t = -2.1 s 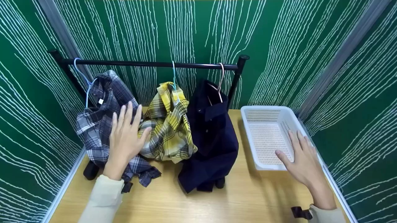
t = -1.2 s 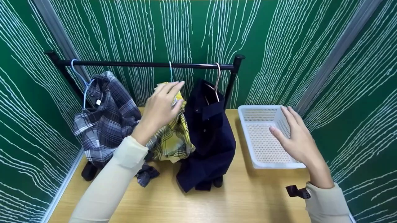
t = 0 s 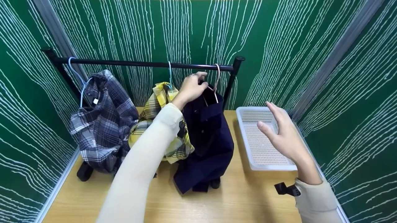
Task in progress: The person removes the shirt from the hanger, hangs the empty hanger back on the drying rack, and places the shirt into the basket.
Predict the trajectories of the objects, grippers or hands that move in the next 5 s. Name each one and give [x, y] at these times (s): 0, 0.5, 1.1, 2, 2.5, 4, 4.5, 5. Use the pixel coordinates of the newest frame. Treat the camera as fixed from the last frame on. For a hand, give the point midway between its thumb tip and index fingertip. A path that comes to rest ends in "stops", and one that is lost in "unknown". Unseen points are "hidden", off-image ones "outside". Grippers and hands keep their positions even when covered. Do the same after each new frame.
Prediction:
navy blue button-up shirt: [206, 140] [206, 140] [209, 141] [213, 140] [214, 138] [237, 147] [234, 149] [234, 150]
pink wire hanger: [212, 95] [212, 95] [212, 97] [214, 98] [213, 94] [241, 109] [238, 114] [239, 115]
left hand: [214, 77] [208, 82] [205, 89] [207, 90] [206, 85] [222, 98] [220, 105] [221, 108]

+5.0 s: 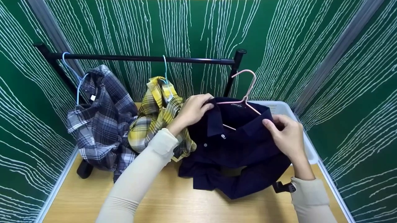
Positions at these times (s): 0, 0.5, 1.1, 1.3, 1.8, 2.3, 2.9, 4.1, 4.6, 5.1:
pink wire hanger: [241, 111] [242, 112] [243, 112] [243, 112] [243, 110] [243, 109] [238, 110] [233, 111] stops
left hand: [222, 103] [219, 104] [221, 104] [222, 103] [230, 102] [234, 100] [237, 99] [240, 98] [236, 98] [235, 99]
right hand: [274, 119] [276, 120] [275, 122] [275, 121] [275, 121] [275, 119] [270, 119] [262, 121] [269, 127] [279, 131]

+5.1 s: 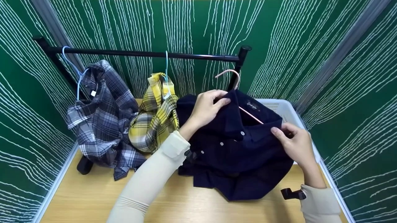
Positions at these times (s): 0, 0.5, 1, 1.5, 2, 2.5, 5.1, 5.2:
navy blue button-up shirt: [236, 146] [235, 146] [234, 146] [233, 146] [233, 147] [233, 147] [227, 141] [224, 143]
pink wire hanger: [233, 110] [234, 111] [234, 110] [232, 111] [232, 111] [232, 111] [222, 105] [222, 108]
left hand: [238, 97] [239, 98] [239, 97] [237, 99] [237, 99] [236, 98] [229, 91] [228, 92]
right hand: [282, 130] [283, 126] [279, 117] [279, 124] [288, 130] [289, 133] [274, 126] [272, 127]

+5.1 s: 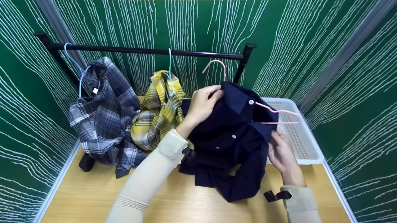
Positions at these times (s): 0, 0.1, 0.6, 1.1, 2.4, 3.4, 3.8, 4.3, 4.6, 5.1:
navy blue button-up shirt: [230, 140] [227, 142] [229, 144] [230, 145] [232, 149] [232, 152] [231, 153] [230, 154] [228, 156] [228, 159]
pink wire hanger: [226, 104] [225, 106] [225, 109] [227, 112] [236, 114] [261, 114] [269, 113] [277, 115] [282, 114] [283, 112]
left hand: [232, 89] [231, 90] [232, 93] [234, 96] [240, 100] [239, 103] [231, 103] [224, 105] [219, 110] [219, 120]
right hand: [278, 126] [276, 126] [302, 118] [281, 110] [274, 118] [301, 118] [310, 119] [318, 121] [322, 121] [323, 119]

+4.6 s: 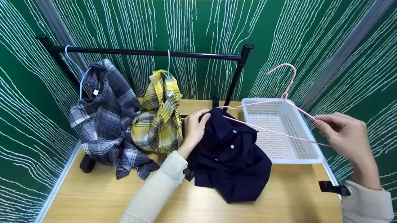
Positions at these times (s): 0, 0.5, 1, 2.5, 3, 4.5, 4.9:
pink wire hanger: [281, 114] [281, 111] [275, 112] [276, 112] [270, 110] [226, 92] [213, 88]
left hand: [218, 111] [218, 120] [220, 132] [187, 61] [160, 48] [155, 53] [154, 54]
right hand: [321, 120] [321, 118] [314, 119] [312, 119] [307, 118] [260, 100] [246, 98]

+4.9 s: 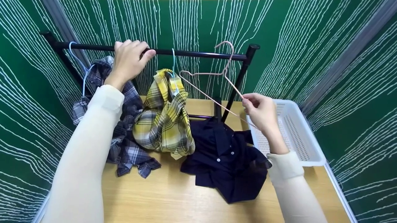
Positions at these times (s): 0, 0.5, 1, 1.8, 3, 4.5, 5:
left hand: [159, 51] [159, 51] [159, 51] [159, 51] [162, 47] [229, 122] [222, 132]
right hand: [250, 98] [242, 102] [242, 105] [250, 106] [279, 109] [272, 128] [254, 146]

